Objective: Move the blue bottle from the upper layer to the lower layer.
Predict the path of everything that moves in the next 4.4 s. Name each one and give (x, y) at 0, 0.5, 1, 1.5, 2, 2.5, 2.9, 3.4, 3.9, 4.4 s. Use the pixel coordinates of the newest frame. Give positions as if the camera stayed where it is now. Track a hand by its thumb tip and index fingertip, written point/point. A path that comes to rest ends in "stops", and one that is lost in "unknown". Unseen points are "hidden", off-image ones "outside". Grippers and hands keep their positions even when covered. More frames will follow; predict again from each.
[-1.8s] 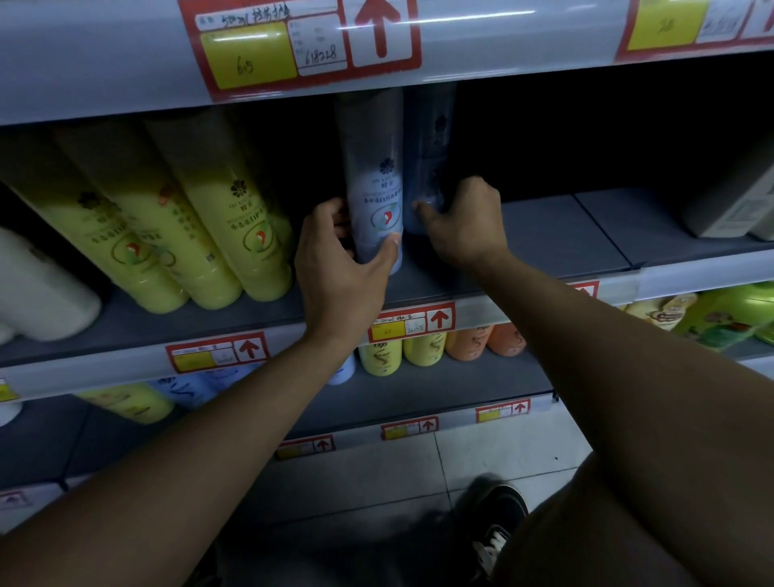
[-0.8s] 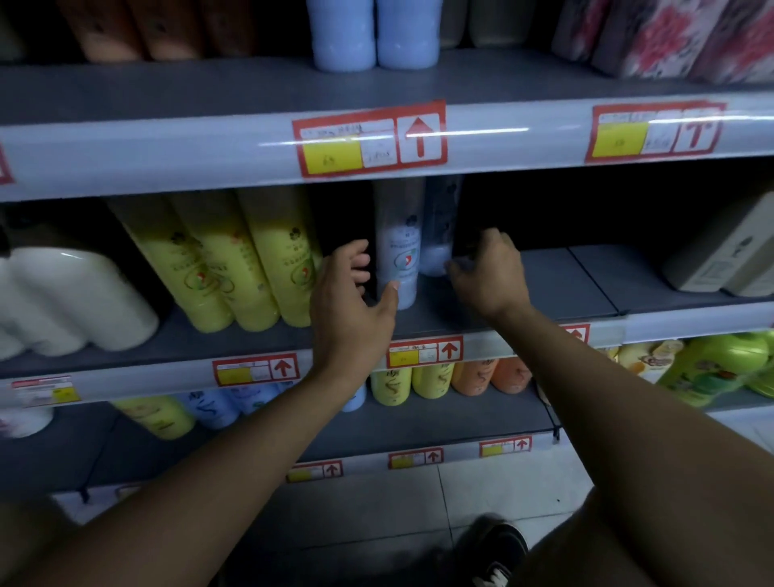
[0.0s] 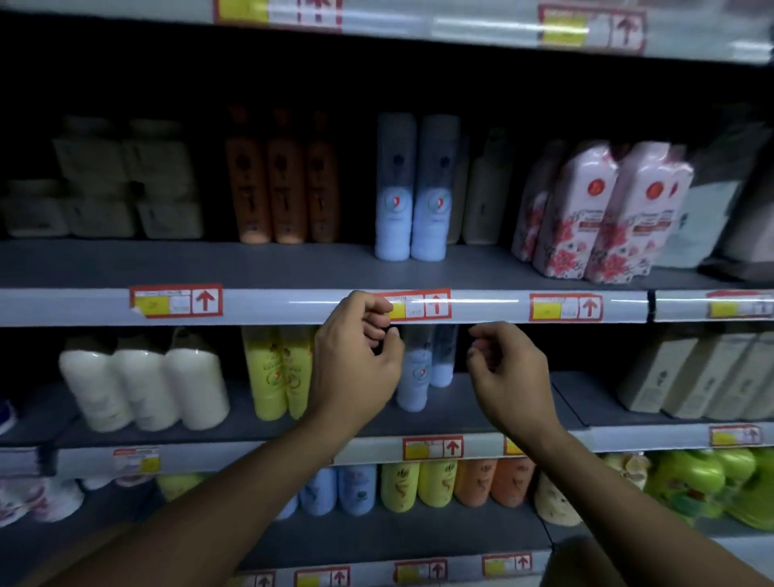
light blue bottle with white cap: (394, 188) (394, 188) (394, 188) (392, 196) (394, 202) (423, 183) (455, 203) (483, 264) (481, 335) (468, 380)
light blue bottle with white cap: (434, 188) (434, 188) (434, 188) (436, 199) (441, 203) (470, 187) (510, 208) (540, 265) (532, 332) (515, 380)
left hand: (390, 330)/(387, 316) (377, 254)/(374, 235) (392, 232)/(367, 203) (404, 227)/(376, 216) (415, 235)/(379, 210) (440, 230)/(396, 180) (484, 268)/(432, 213) (520, 341)/(471, 282) (516, 399)/(469, 347) (504, 424)/(468, 392)
right hand: (476, 351)/(472, 337) (472, 269)/(471, 246) (431, 236)/(456, 213) (423, 227)/(448, 211) (417, 233)/(447, 213) (442, 233)/(477, 199) (487, 273)/(525, 225) (522, 335)/(561, 291) (515, 394)/(550, 351) (503, 431)/(524, 400)

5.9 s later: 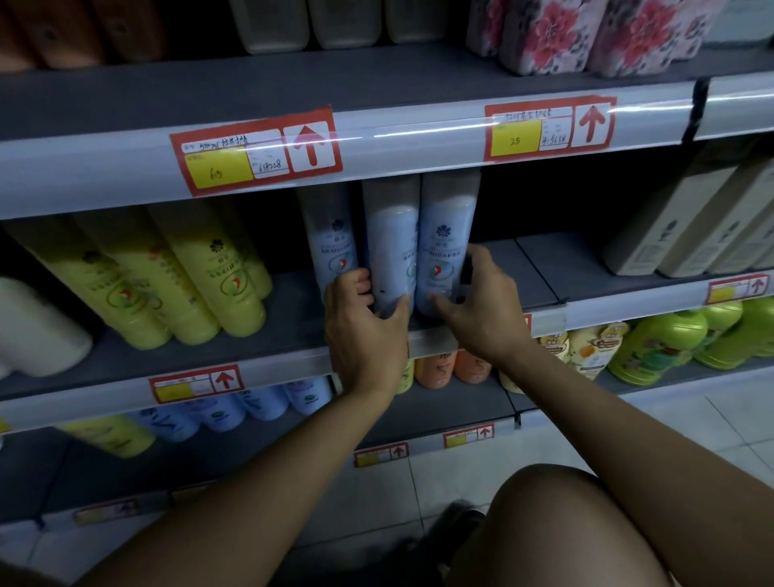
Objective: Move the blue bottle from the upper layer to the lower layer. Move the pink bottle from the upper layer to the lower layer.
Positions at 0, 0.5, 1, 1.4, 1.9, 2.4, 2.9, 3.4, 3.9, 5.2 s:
light blue bottle with white cap: (392, 240) (376, 233) (366, 228) (364, 230) (374, 243) stops
light blue bottle with white cap: (444, 238) (426, 233) (414, 230) (411, 229) (426, 241) stops
pink floral pump bottle: (547, 34) (547, 34) (547, 34) (547, 34) (547, 34) (547, 34) (547, 34) (547, 34) outside outside
pink floral pump bottle: (634, 33) (634, 33) (634, 33) (634, 33) (634, 33) (634, 33) (634, 33) (634, 33) outside outside
left hand: (405, 297)/(371, 278) (391, 284)/(378, 299) (382, 277)/(371, 291) (382, 283)/(369, 296) (398, 316)/(383, 312) (411, 310)/(407, 303) (453, 291)/(458, 284) (552, 168)/(564, 147) (596, 20)/outside outside
right hand: (430, 297)/(454, 254) (414, 286)/(436, 245) (404, 278)/(425, 243) (403, 278)/(424, 246) (412, 294)/(442, 243) (449, 285)/(460, 250) (500, 265)/(500, 232) (650, 128)/(662, 93) (663, 8)/outside outside

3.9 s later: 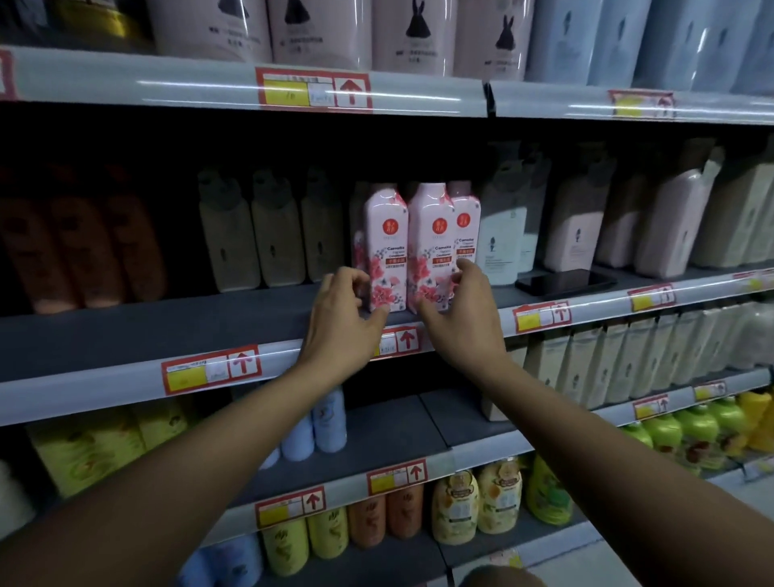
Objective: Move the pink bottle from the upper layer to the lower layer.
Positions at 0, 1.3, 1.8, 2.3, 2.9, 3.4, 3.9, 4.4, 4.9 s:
pink floral pump bottle: (386, 248) (399, 227) (411, 276) (426, 377) (416, 479) (411, 426) (410, 403) (400, 391) (398, 392)
pink floral pump bottle: (432, 247) (456, 225) (476, 271) (491, 380) (462, 454) (451, 409) (447, 398) (436, 383) (436, 385)
left hand: (386, 304)/(370, 283) (417, 271)/(370, 229) (429, 330)/(377, 271) (451, 441)/(401, 376) (430, 525)/(406, 479) (419, 463)/(397, 431) (420, 435)/(395, 407) (413, 414)/(386, 392) (412, 415)/(384, 398)
right hand: (416, 298)/(458, 259) (414, 276)/(466, 241) (432, 335)/(490, 287) (437, 442)/(481, 390) (448, 512)/(462, 447) (428, 457)/(450, 419) (430, 443)/(454, 404) (421, 416)/(444, 380) (417, 424)/(445, 385)

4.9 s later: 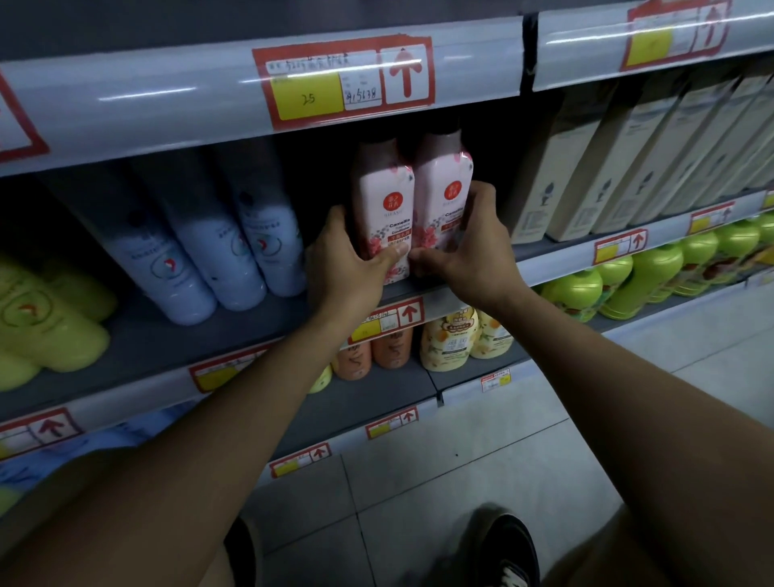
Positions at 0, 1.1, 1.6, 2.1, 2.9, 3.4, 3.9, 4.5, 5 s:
pink floral pump bottle: (383, 209) (371, 194) (368, 184) (366, 181) (361, 182) (362, 183) (367, 193) stops
pink floral pump bottle: (441, 197) (424, 187) (417, 179) (413, 177) (408, 178) (408, 178) (409, 190) stops
left hand: (406, 243)/(363, 220) (387, 231)/(351, 226) (383, 220)/(348, 225) (378, 214)/(344, 222) (367, 222)/(339, 225) (367, 232)/(344, 225) (360, 272)/(355, 247) (310, 113)/(316, 73) outside
right hand: (413, 254)/(456, 195) (403, 243)/(431, 193) (399, 231)/(425, 202) (392, 224)/(423, 204) (394, 235)/(421, 208) (399, 240)/(418, 209) (426, 252)/(436, 220) (563, 74)/(579, 25) outside

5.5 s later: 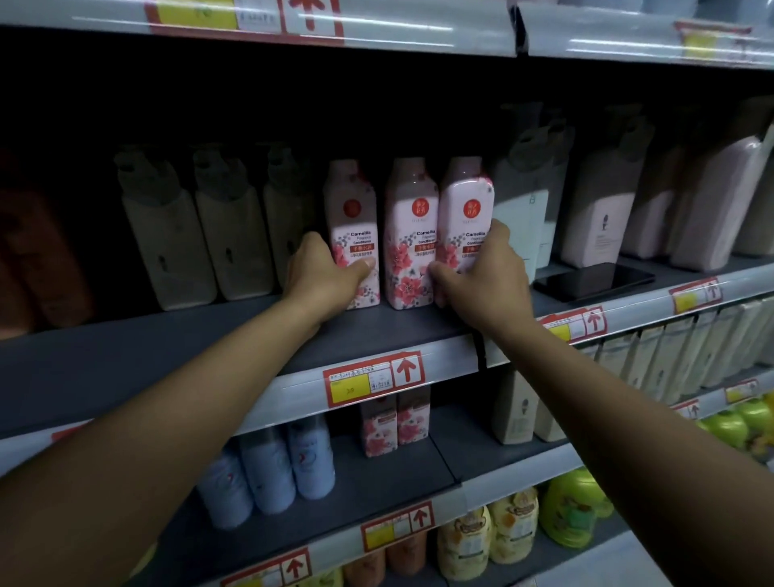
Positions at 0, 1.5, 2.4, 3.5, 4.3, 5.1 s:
pink floral pump bottle: (353, 234) (396, 391) (403, 458) (384, 422) stops
pink floral pump bottle: (463, 228) (500, 383) (461, 455) (431, 414) stops
left hand: (367, 258)/(335, 251) (412, 482)/(359, 391) (418, 508)/(380, 463) (391, 455)/(359, 425) (398, 448)/(367, 424) (396, 449)/(366, 418)
right hand: (431, 264)/(474, 237) (470, 484)/(525, 413) (438, 504)/(451, 453) (404, 448)/(446, 413) stops

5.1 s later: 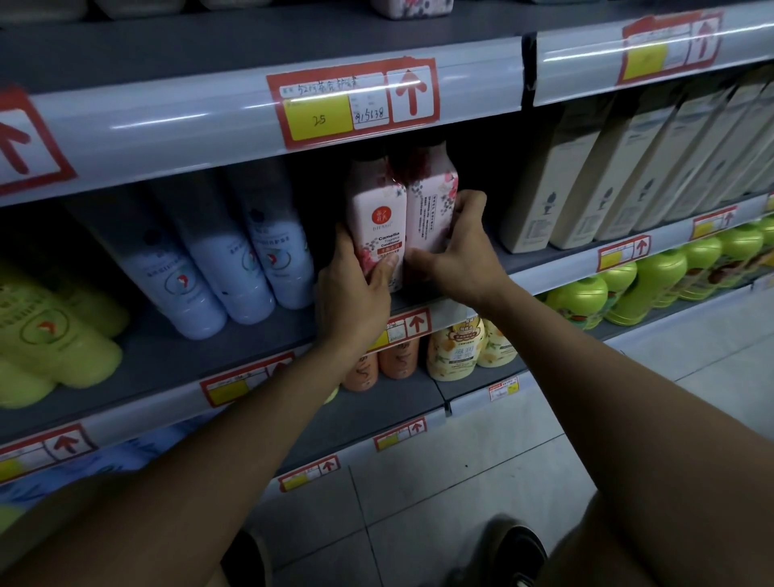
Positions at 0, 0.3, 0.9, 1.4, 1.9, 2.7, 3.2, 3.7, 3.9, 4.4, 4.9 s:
pink floral pump bottle: (412, 8) (412, 8) (412, 8) (412, 8) (412, 8) (412, 8) (412, 8) outside outside outside outside
left hand: (391, 253)/(351, 220) (389, 251)/(351, 223) (388, 252)/(354, 225) (377, 271)/(353, 235) (358, 274)/(350, 255) (157, 42)/outside outside outside outside outside (301, 14)/outside
right hand: (406, 256)/(446, 209) (408, 255)/(444, 212) (405, 258)/(433, 211) (432, 262)/(454, 231) (480, 289)/(482, 265) (531, 100)/(530, 59) outside outside outside outside outside

